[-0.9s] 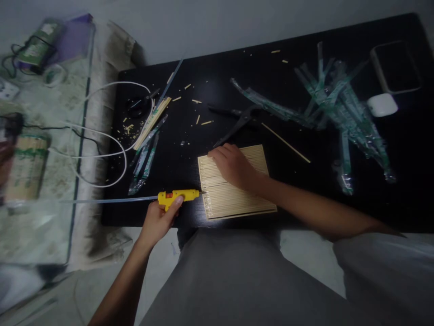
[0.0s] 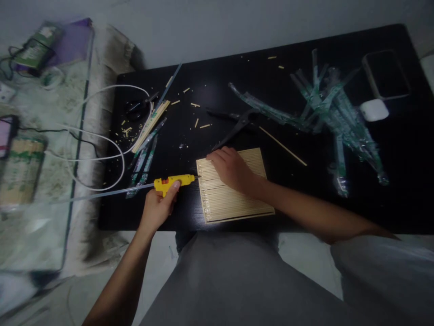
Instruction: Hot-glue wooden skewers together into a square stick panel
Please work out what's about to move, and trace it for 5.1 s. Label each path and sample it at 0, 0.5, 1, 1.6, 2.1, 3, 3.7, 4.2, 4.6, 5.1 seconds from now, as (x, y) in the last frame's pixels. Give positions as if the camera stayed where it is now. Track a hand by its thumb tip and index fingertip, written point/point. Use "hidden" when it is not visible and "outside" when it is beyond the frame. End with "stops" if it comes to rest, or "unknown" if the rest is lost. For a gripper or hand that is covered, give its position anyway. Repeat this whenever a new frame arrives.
yellow hot glue gun: (173, 183) (172, 171) (171, 167) (175, 176) (175, 181) (176, 195) (177, 207) (178, 214) (178, 219) (178, 223)
left hand: (179, 182)/(172, 202) (177, 169)/(179, 187) (177, 166)/(175, 186) (181, 175)/(182, 193) (181, 179)/(173, 200) (181, 194)/(174, 214) (183, 207)/(179, 223) (183, 215)/(178, 232) (183, 221)/(182, 234) (183, 225)/(182, 239)

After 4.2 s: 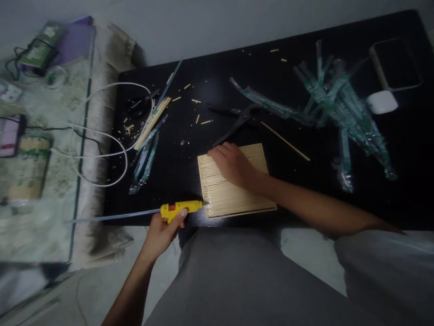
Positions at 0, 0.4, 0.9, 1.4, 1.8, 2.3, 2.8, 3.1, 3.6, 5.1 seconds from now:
yellow hot glue gun: (180, 209) (180, 214) (180, 218) (165, 187) (179, 159) (178, 163) (180, 171) (180, 179) (177, 184) (173, 177)
wooden skewer panel: (237, 180) (237, 180) (237, 180) (237, 180) (237, 180) (237, 180) (237, 180) (237, 180) (236, 182) (236, 195)
left hand: (185, 210)/(180, 227) (185, 216)/(184, 229) (185, 220)/(184, 234) (169, 188)/(175, 203) (181, 158)/(183, 176) (181, 162)/(181, 180) (183, 171)/(182, 189) (183, 179)/(182, 199) (180, 187)/(182, 201) (176, 179)/(181, 199)
right hand: (214, 156)/(209, 158) (215, 157)/(208, 159) (214, 157)/(208, 158) (214, 156)/(208, 158) (214, 155)/(210, 158) (213, 155)/(210, 158) (214, 155)/(210, 158) (215, 156)/(211, 157) (211, 161)/(213, 152) (220, 162)/(225, 164)

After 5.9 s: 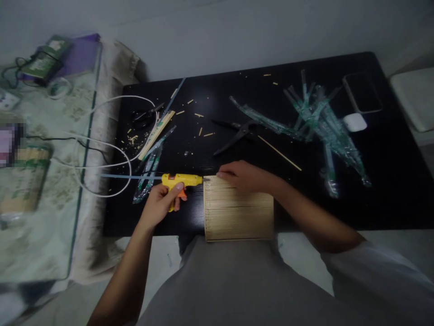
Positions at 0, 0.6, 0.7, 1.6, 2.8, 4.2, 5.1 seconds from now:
yellow hot glue gun: (180, 181) (183, 196) (183, 199) (185, 218) (188, 206) (190, 202) (192, 186)
wooden skewer panel: (239, 207) (240, 211) (240, 211) (242, 212) (243, 203) (248, 186) (246, 187)
left hand: (184, 184)/(185, 200) (186, 199)/(187, 218) (185, 203)/(188, 221) (188, 221)/(187, 240) (192, 209)/(190, 227) (194, 205)/(188, 220) (197, 188)/(194, 205)
right hand: (216, 175)/(225, 185) (217, 180)/(222, 189) (217, 181)/(222, 190) (230, 200)/(232, 190) (232, 191)/(231, 182) (238, 172)/(238, 163) (235, 175)/(233, 166)

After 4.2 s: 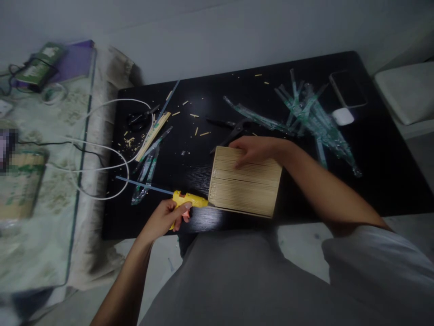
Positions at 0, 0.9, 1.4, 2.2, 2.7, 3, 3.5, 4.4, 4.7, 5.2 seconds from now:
yellow hot glue gun: (189, 200) (190, 185) (190, 193) (196, 158) (198, 150) (197, 153) (194, 171) (187, 203) stops
wooden skewer panel: (245, 182) (243, 184) (242, 183) (242, 184) (243, 184) (242, 184) (242, 184) (239, 189) stops
left hand: (193, 203)/(188, 219) (195, 186)/(193, 203) (194, 195)/(188, 211) (198, 160)/(197, 177) (200, 151)/(199, 168) (200, 153)/(199, 171) (197, 172)/(193, 191) (192, 204)/(187, 221) (190, 204)/(183, 208) (188, 204)/(166, 202)
right hand: (235, 169)/(235, 160) (231, 171)/(229, 164) (232, 171)/(229, 164) (234, 171)/(227, 165) (234, 170)/(228, 165) (233, 170)/(229, 164) (233, 171)/(229, 164) (223, 166)/(218, 156) (220, 190)/(214, 174) (226, 187)/(216, 184)

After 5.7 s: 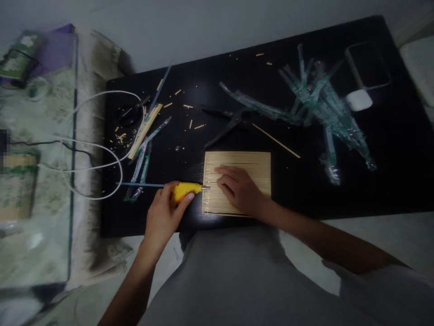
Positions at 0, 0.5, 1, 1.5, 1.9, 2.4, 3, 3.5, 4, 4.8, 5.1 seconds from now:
yellow hot glue gun: (184, 190) (186, 170) (187, 164) (186, 177) (184, 193) (183, 210) (184, 196) (184, 204) (187, 194) (185, 196) (185, 200)
left hand: (190, 195)/(180, 185) (195, 174)/(179, 163) (190, 166)/(180, 160) (188, 179)/(179, 174) (187, 197)/(179, 191) (185, 215)/(178, 206) (185, 202)/(178, 193) (183, 210)/(178, 200) (184, 201)/(180, 191) (183, 203)/(180, 192) (183, 206)/(181, 196)

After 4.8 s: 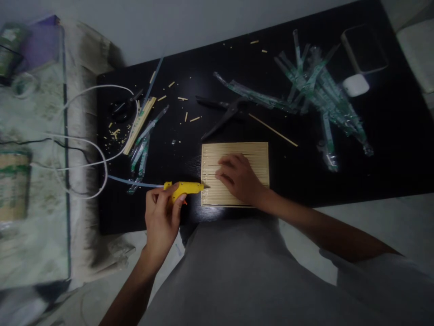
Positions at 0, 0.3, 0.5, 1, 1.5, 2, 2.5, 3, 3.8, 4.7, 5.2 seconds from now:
yellow hot glue gun: (183, 189) (183, 193) (183, 196) (184, 195) (181, 202) (175, 201) (177, 192) (178, 194) (180, 195) (180, 188) (183, 186)
wooden skewer panel: (235, 174) (235, 174) (235, 174) (235, 174) (235, 174) (235, 174) (235, 174) (234, 167) (234, 161) stops
left hand: (181, 195)/(177, 185) (181, 199)/(179, 189) (179, 203)/(176, 192) (181, 201)/(178, 192) (180, 211)/(158, 205) (178, 206)/(172, 202) (180, 196)/(176, 196) (178, 198)/(176, 199) (182, 197)/(177, 196) (183, 189)/(176, 191) (187, 186)/(182, 191)
right hand: (219, 173)/(219, 178) (218, 174)/(218, 178) (218, 174)/(219, 178) (218, 174)/(218, 178) (219, 174)/(219, 177) (218, 176)/(218, 177) (216, 208)/(210, 177) (218, 201)/(214, 173) (202, 162)/(220, 167) (204, 157)/(222, 162) (205, 157)/(223, 162)

